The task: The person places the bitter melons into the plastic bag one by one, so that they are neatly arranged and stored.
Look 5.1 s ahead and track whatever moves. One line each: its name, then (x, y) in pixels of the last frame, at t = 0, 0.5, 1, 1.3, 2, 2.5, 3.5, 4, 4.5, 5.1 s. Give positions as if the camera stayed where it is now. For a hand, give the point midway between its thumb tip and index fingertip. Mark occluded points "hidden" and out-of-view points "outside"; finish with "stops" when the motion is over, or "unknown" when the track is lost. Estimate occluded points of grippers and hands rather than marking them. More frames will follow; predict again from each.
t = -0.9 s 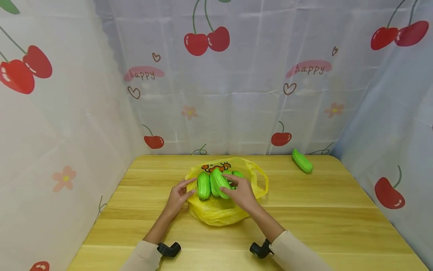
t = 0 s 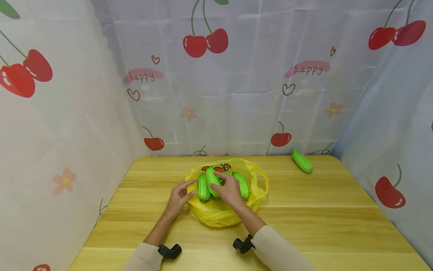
right hand: (213, 178) (212, 177) (212, 178) (211, 178) (215, 179) (229, 179) (259, 166) (269, 158) (276, 154) (284, 152)

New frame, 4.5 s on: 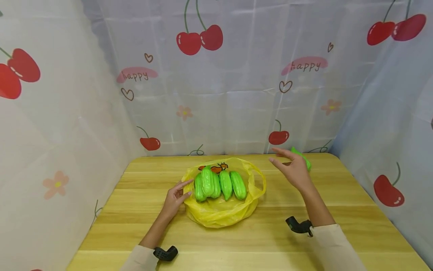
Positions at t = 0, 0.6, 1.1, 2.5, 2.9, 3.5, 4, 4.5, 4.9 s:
right hand: (273, 154) (281, 151) (284, 152) (304, 155) (307, 155) (304, 153) (303, 155) stops

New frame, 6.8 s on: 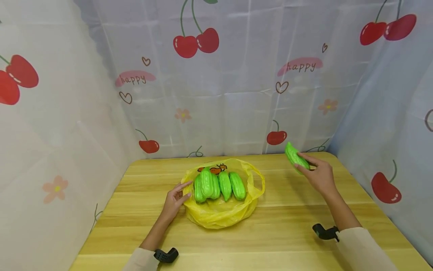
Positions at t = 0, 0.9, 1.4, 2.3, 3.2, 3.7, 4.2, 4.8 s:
green bitter melon: (296, 157) (287, 165) (274, 173) (251, 184) (233, 187) (227, 183) (223, 180) (221, 180)
right hand: (299, 159) (289, 167) (278, 175) (254, 186) (234, 187) (226, 183) (223, 178) (221, 177)

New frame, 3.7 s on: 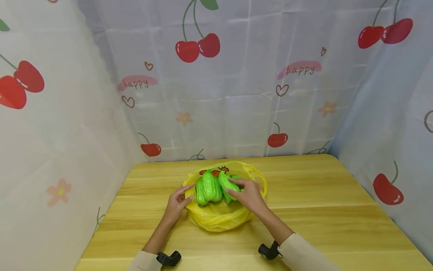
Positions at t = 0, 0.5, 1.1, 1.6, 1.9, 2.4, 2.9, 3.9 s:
green bitter melon: (229, 185) (225, 183) (223, 182) (222, 181) stops
right hand: (228, 185) (225, 180) (223, 179) (224, 178) (224, 177) (222, 177) (222, 180) (226, 179)

